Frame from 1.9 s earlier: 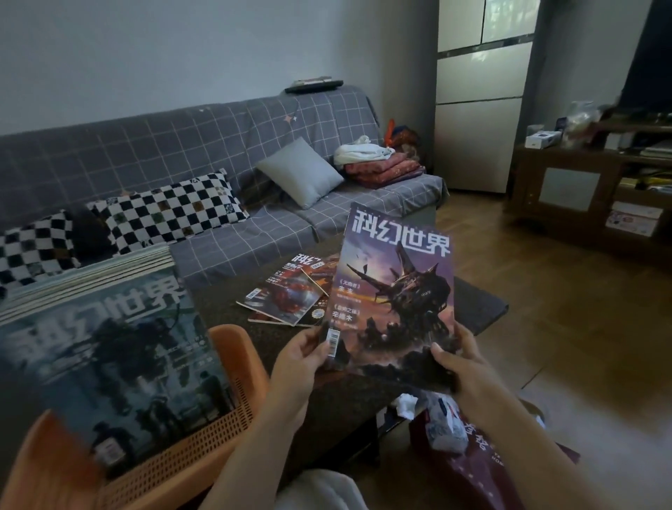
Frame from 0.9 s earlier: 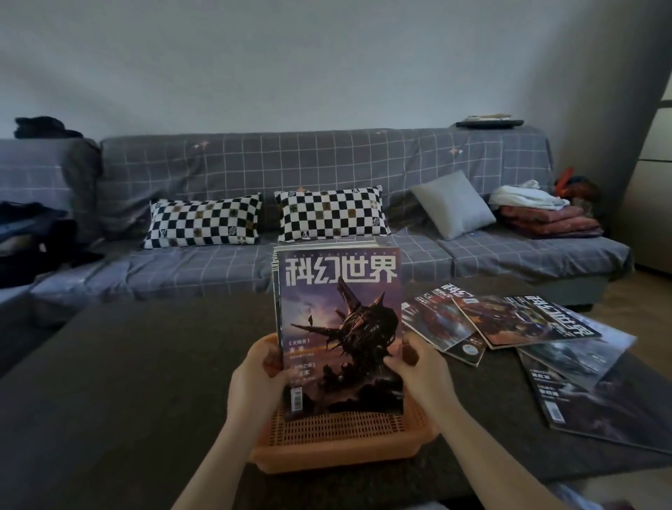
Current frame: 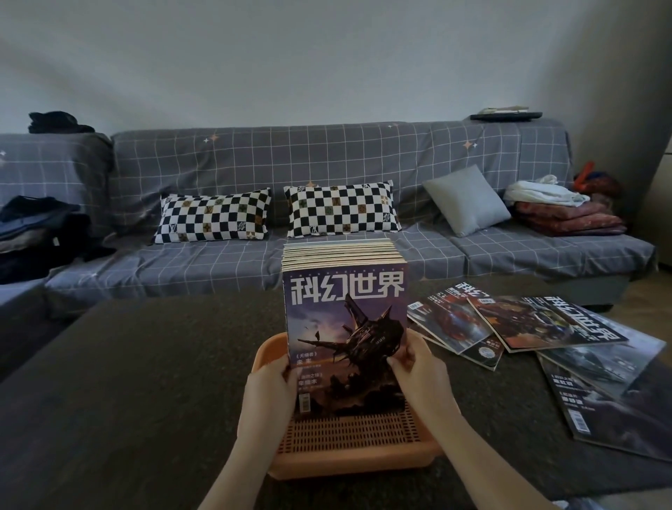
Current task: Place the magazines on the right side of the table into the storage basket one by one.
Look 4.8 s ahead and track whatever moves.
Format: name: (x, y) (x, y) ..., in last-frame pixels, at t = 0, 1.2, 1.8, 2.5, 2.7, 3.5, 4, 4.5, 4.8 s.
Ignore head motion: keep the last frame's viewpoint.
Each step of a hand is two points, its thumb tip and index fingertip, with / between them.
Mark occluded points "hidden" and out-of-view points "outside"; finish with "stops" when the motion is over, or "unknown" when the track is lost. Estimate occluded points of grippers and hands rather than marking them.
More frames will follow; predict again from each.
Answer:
purple magazine with spiky spaceship cover: (348, 342) (345, 341) (312, 313) stops
dark magazine with yellow-eyed robot cover: (544, 321) (544, 321) (544, 321) (544, 321) (562, 317) (551, 332) (561, 329) (475, 315) (383, 308)
left hand: (298, 366)/(301, 362) (315, 339)/(290, 317) (351, 367)/(347, 363) (511, 329)/(503, 326) (514, 318)/(501, 312) (515, 327)/(491, 308) (521, 333)/(506, 317) (402, 323)/(404, 317) (322, 341)/(320, 329)
right hand: (388, 357)/(397, 329) (365, 344)/(388, 311) (398, 368)/(412, 338) (543, 351)/(543, 339) (544, 342)/(550, 337) (546, 341)/(580, 342) (580, 355)/(579, 355) (531, 340)/(530, 332) (443, 325)/(442, 313)

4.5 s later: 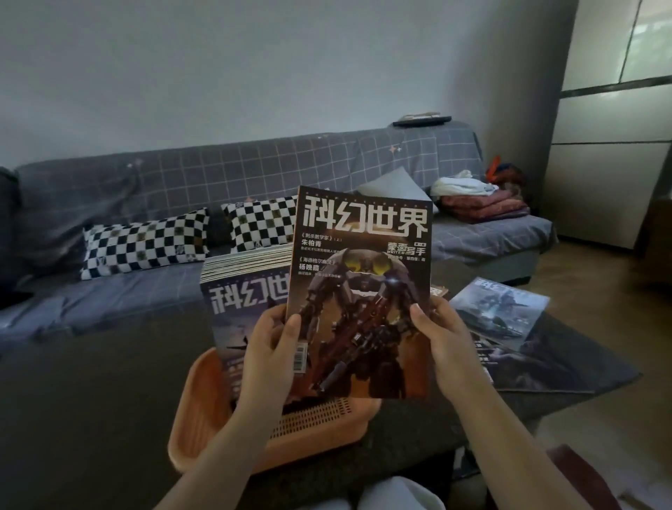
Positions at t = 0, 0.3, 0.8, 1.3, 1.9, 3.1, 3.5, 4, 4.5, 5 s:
dark magazine with yellow-eyed robot cover: (359, 294) (289, 303) (274, 348) (274, 348) (275, 346) (238, 317) stops
orange-brown magazine with red creature cover: (381, 298) (381, 298) (381, 298) (381, 298) (381, 298) (381, 298) (392, 298) (392, 304) (392, 309) (404, 299)
left hand: (299, 313)/(300, 307) (232, 344)/(229, 334) (217, 376)/(212, 362) (217, 372)/(212, 362) (211, 367)/(209, 354) (384, 312)/(386, 310) (373, 292)/(365, 293) (379, 295)/(352, 291) (367, 297)/(356, 293) (359, 288)/(350, 277)
right hand: (411, 307)/(408, 301) (342, 308)/(341, 299) (316, 347)/(321, 328) (313, 343)/(318, 329) (316, 342)/(322, 318) (413, 319)/(413, 310) (400, 314)/(407, 308) (397, 315)/(411, 311) (408, 332)/(419, 325) (438, 309)/(440, 304)

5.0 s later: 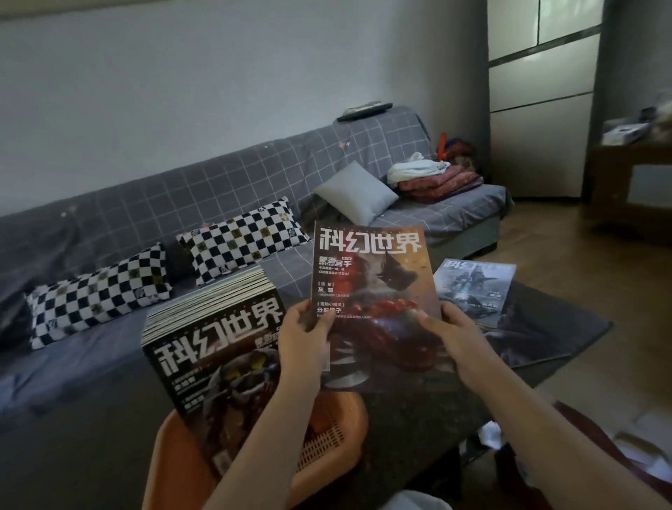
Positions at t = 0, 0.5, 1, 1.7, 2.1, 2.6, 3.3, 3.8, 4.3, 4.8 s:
orange-brown magazine with red creature cover: (378, 308) (261, 338) (259, 394) (252, 390) (252, 390) (247, 391) (224, 383) stops
red magazine with dark soldier cover: (383, 303) (383, 303) (383, 303) (383, 303) (383, 303) (383, 303) (383, 303) (374, 317) (378, 319) (415, 292)
left hand: (329, 308)/(317, 297) (193, 380)/(187, 369) (204, 440)/(195, 440) (192, 440)/(172, 430) (191, 441)/(186, 427) (197, 429)/(202, 447) (347, 331)/(347, 322) (356, 310)/(343, 311) (357, 321)/(342, 331) (381, 299)/(371, 298)
right hand: (415, 312)/(415, 305) (324, 341)/(316, 328) (309, 386)/(312, 354) (301, 382)/(305, 348) (296, 384)/(297, 355) (299, 382)/(302, 347) (382, 336)/(379, 321) (390, 322)/(394, 323) (408, 318)/(407, 313) (458, 314)/(457, 306)

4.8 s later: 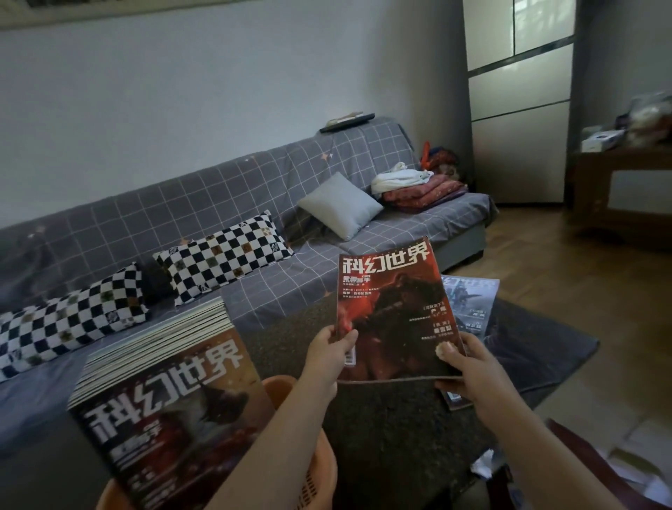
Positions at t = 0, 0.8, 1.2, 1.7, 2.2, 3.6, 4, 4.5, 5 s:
red magazine with dark soldier cover: (397, 312) (197, 401) (209, 443) (211, 446) (214, 444) (196, 443) stops
pale blue magazine with tower cover: (470, 303) (470, 303) (470, 303) (470, 303) (470, 303) (470, 303) (470, 303) (470, 303) (444, 346)
dark gray magazine with statue-like figure cover: (504, 363) (504, 363) (504, 363) (504, 363) (504, 363) (504, 363) (504, 363) (467, 376) (466, 432)
left hand: (356, 328)/(347, 326) (113, 473)/(104, 459) outside outside (140, 507)/(117, 476) (375, 376)/(377, 375) (432, 365)/(423, 361) (431, 367)/(409, 359) (414, 383)/(386, 373)
right hand: (438, 344)/(438, 335) (256, 410)/(257, 391) (263, 436)/(265, 400) (260, 436)/(268, 393) (249, 434)/(256, 387) (414, 387)/(411, 361) (491, 370)/(509, 357) (475, 381)/(518, 363) (477, 395)/(503, 382)

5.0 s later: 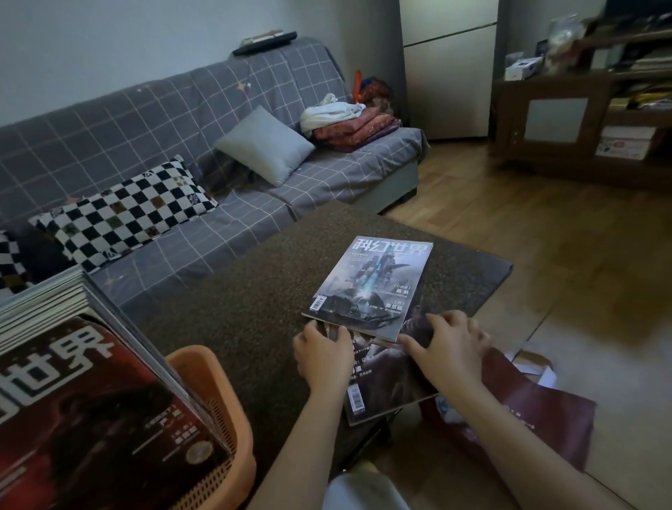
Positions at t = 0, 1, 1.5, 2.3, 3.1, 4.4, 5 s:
pale blue magazine with tower cover: (373, 286) (389, 323) (269, 327) (58, 440) (78, 451) (45, 469) (45, 469)
dark gray magazine with statue-like figure cover: (386, 368) (343, 409) stops
left hand: (340, 327)/(313, 321) (344, 348)/(326, 328) (191, 408)/(177, 381) outside outside (92, 485)/(90, 480) (332, 375)/(327, 351)
right hand: (400, 329)/(425, 314) (426, 353)/(444, 349) (333, 337)/(334, 317) (150, 412)/(147, 390) (161, 412)/(167, 363) (226, 415)/(207, 381) (393, 357)/(401, 338)

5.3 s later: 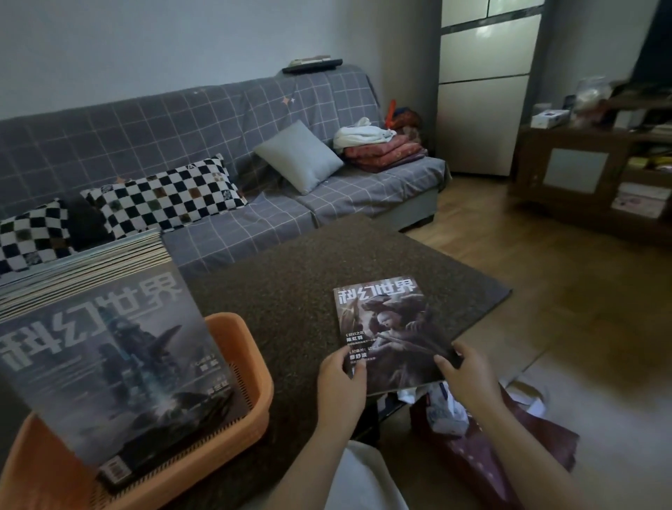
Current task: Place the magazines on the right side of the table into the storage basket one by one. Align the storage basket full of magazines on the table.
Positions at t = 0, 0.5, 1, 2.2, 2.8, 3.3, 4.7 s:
dark gray magazine with statue-like figure cover: (391, 332) (396, 341) (331, 307) (132, 368) (142, 380) (115, 389) (126, 382)
left hand: (359, 358)/(347, 338) (355, 366)/(339, 352) (287, 338)/(277, 314) (84, 428)/(58, 431) (88, 424)/(52, 418) outside/(8, 305) (62, 361)/(51, 339)
right hand: (435, 355)/(446, 347) (453, 365)/(455, 359) (401, 357)/(397, 338) (212, 365)/(213, 321) (208, 373)/(219, 322) (149, 290)/(166, 281) (145, 333)/(167, 312)

